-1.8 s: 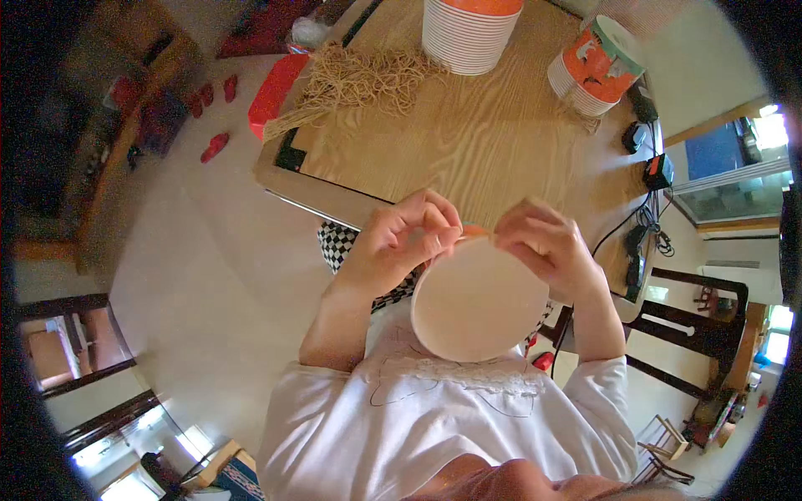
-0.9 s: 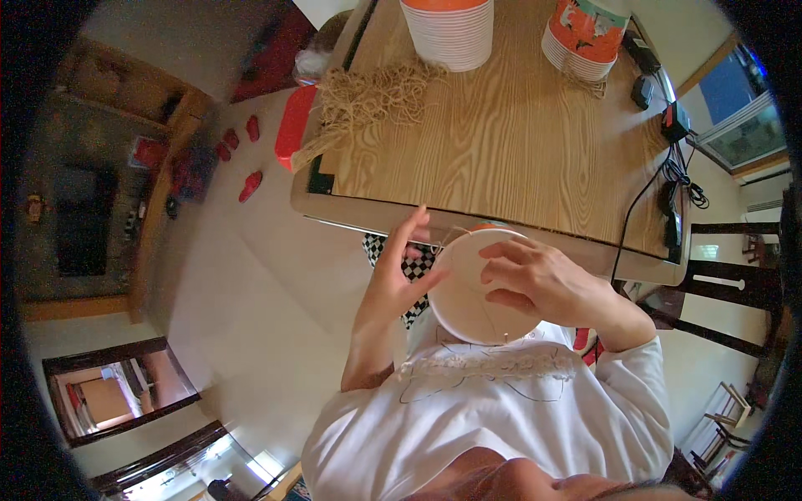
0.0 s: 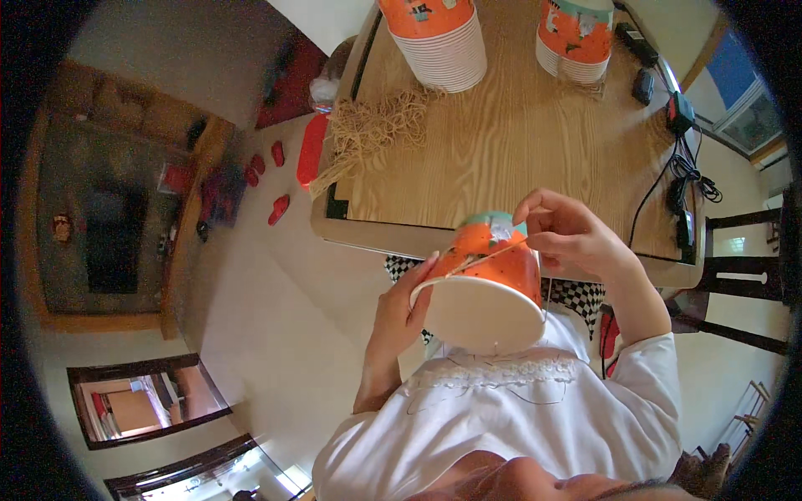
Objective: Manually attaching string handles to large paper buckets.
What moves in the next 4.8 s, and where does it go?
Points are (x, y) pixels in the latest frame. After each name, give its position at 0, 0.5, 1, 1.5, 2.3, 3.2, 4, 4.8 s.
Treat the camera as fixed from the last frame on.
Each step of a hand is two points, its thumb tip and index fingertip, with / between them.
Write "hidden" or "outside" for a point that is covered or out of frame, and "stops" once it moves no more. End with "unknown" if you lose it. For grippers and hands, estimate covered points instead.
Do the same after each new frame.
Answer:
orange paper bucket with string handle: (484, 278) (467, 236) (503, 142) outside (570, 16) (569, 20) (570, 12) (574, 22)
left hand: (429, 288)/(433, 259) (404, 275)/(418, 232) (430, 226)/(413, 193) (440, 208)/(442, 200) (443, 206)/(445, 200) (444, 209)/(446, 202) (475, 172)/(475, 161) (547, 73)/(542, 67)
right hand: (531, 242)/(520, 227) (506, 199)/(500, 189) (572, 103)/(548, 60) outside (588, 13)/outside (589, 33)/(581, 3) outside outside

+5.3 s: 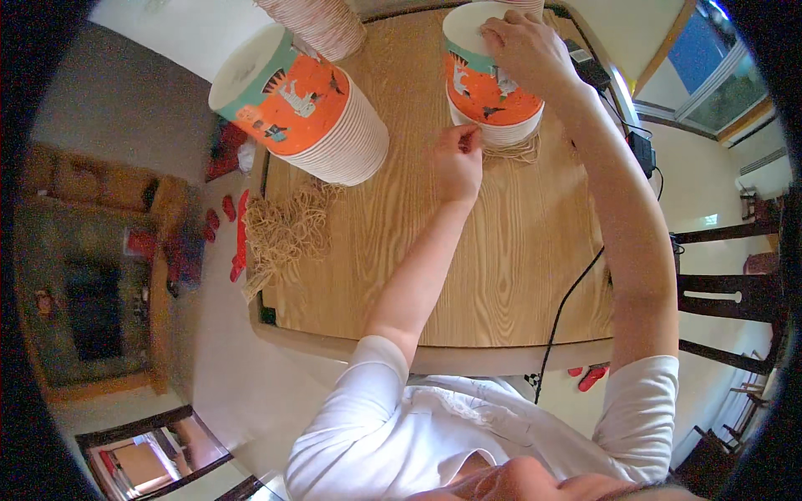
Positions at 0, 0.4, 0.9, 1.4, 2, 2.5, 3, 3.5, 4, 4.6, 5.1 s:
left hand: (475, 136)/(469, 130) (499, 136)/(477, 127) (486, 131)/(478, 130) (480, 130)/(474, 129) (477, 127)/(475, 124) (477, 128)/(469, 119) (480, 131)/(471, 123) (479, 152)/(478, 142) (468, 145)/(471, 125) (471, 147)/(473, 126) (479, 132)/(470, 126)
right hand: (493, 31)/(490, 25) (501, 36)/(495, 23) (499, 30)/(497, 21) (500, 30)/(495, 20) (501, 33)/(496, 23) (490, 56)/(505, 50) (487, 53)/(489, 38) (481, 54)/(486, 45) (481, 55)/(490, 47) (481, 49)/(485, 40) (479, 54)/(490, 48)

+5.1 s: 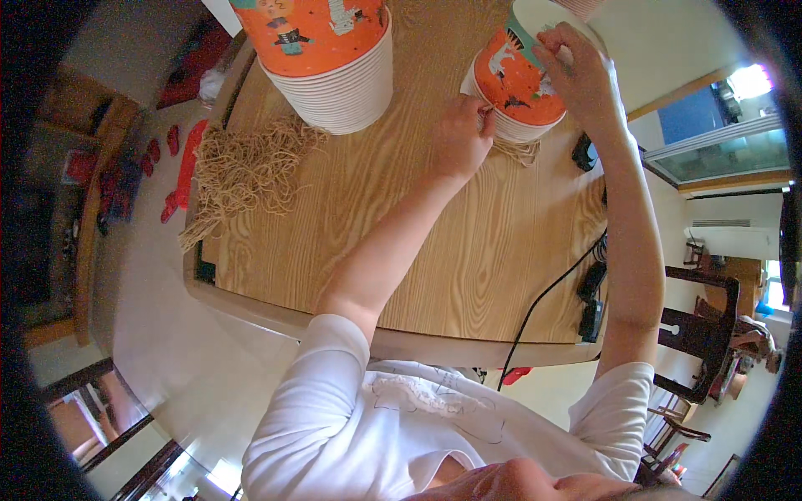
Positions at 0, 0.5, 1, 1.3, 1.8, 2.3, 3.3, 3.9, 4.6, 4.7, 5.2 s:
orange paper bucket with string handle: (525, 69) (527, 70) (526, 69) (527, 68) (526, 69) (528, 69) (537, 66) (537, 65) (541, 69) (543, 70) (526, 72)
left hand: (492, 118)/(485, 109) (491, 113)/(484, 106) (492, 106)/(486, 103) (490, 107)/(483, 101) (485, 108)/(480, 108) (486, 109)/(479, 106) (489, 108)/(482, 107) (496, 105)/(486, 109) (499, 118)/(492, 117) (500, 121)/(493, 120) (502, 105)/(495, 104)
right hand: (541, 48)/(552, 46) (541, 51)/(551, 43) (539, 49)/(551, 45) (538, 50)/(552, 50) (539, 50)/(550, 47) (543, 52)/(551, 43) (498, 141)/(504, 130) (493, 129)/(494, 124) (489, 145)/(492, 141) (505, 151)/(514, 152) (552, 68)/(543, 45)

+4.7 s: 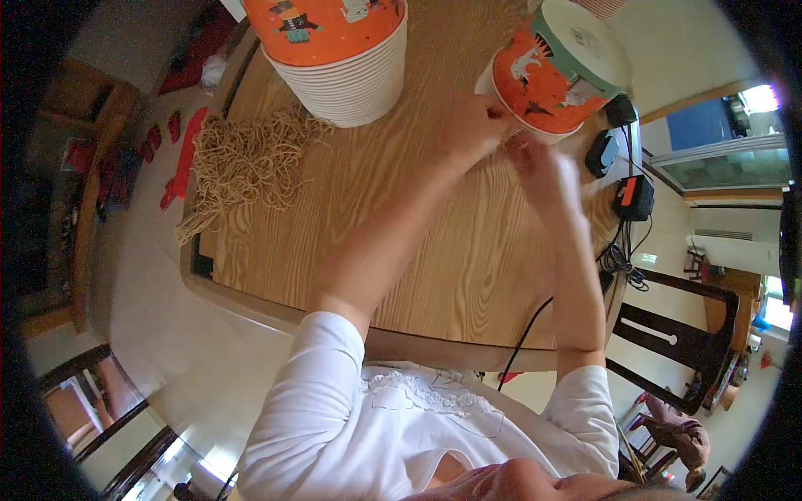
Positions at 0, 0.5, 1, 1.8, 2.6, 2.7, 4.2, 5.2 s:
orange paper bucket with string handle: (558, 69) (540, 70) (540, 70) (537, 73) (553, 64) stops
orange paper bucket: (326, 23) (326, 23) (326, 23) (326, 23) (326, 23) (326, 23) outside outside
left hand: (510, 120)/(502, 118) (513, 103)/(505, 102) (509, 122)/(500, 115) (502, 112)/(495, 109) (384, 305)/(386, 305) (362, 341)/(359, 341) outside outside
right hand: (514, 151)/(523, 152) (570, 70)/(562, 44) (573, 71)/(564, 46) (572, 76)/(572, 59) unknown

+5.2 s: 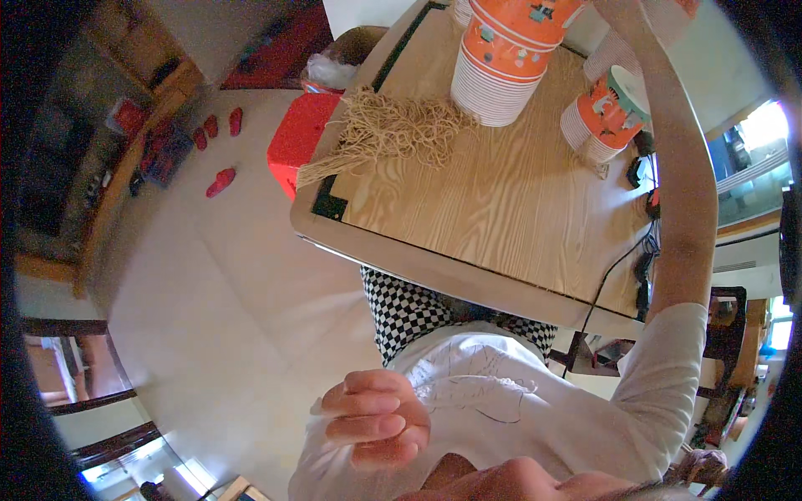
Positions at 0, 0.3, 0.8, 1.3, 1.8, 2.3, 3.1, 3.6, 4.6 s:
orange paper bucket: (529, 13) (599, 40) (564, 169) (561, 146) (571, 153) stops
orange paper bucket: (508, 53) (483, 34) (465, 174) (492, 229) (509, 224) stops
piece of tan string: hidden hidden hidden hidden hidden hidden (364, 58) (466, 253) (504, 302)
left hand: (411, 444)/(400, 454) (449, 325)/(422, 307) (438, 207)/(438, 203) (493, 286)/(492, 282) (402, 192)/(400, 185) (368, 143)/(359, 140) (328, 8)/(332, 12) (444, 254)/(437, 249) (431, 298)/(430, 290)
right hand: outside (665, 72)/(668, 62) (593, 203)/(587, 192) (556, 203)/(560, 192) (556, 211)/(557, 208) (555, 210)/(555, 206) (551, 210)/(552, 203) (566, 212)/(565, 208) (521, 321)/(530, 314)

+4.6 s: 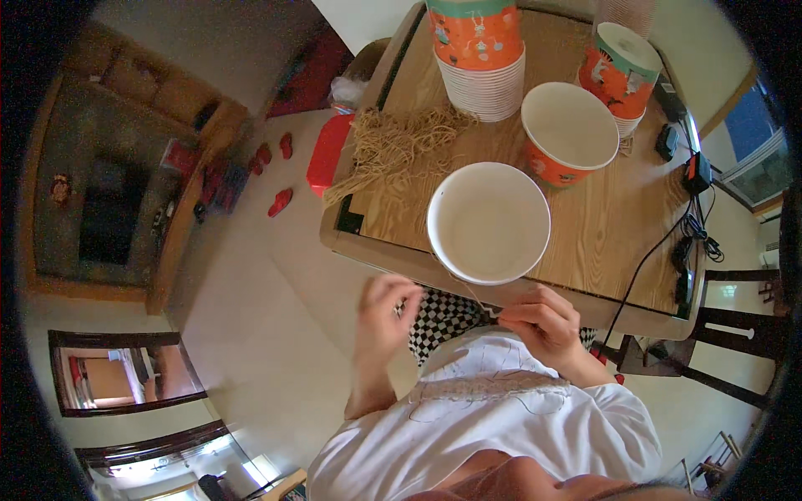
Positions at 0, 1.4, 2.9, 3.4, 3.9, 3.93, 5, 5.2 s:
left hand: (421, 300)/(418, 293) (481, 318)/(480, 313) (469, 314)/(471, 304) (469, 310)/(467, 304) (461, 299)/(460, 297) (460, 298)/(458, 297) (465, 307)/(460, 298) (467, 307)/(466, 299)
right hand: (500, 324)/(507, 318) (491, 314)/(501, 314) (502, 306)/(505, 296) (485, 314)/(491, 306) (488, 315)/(497, 295) (486, 316)/(495, 293) (480, 313)/(482, 306) (487, 309)/(488, 303)

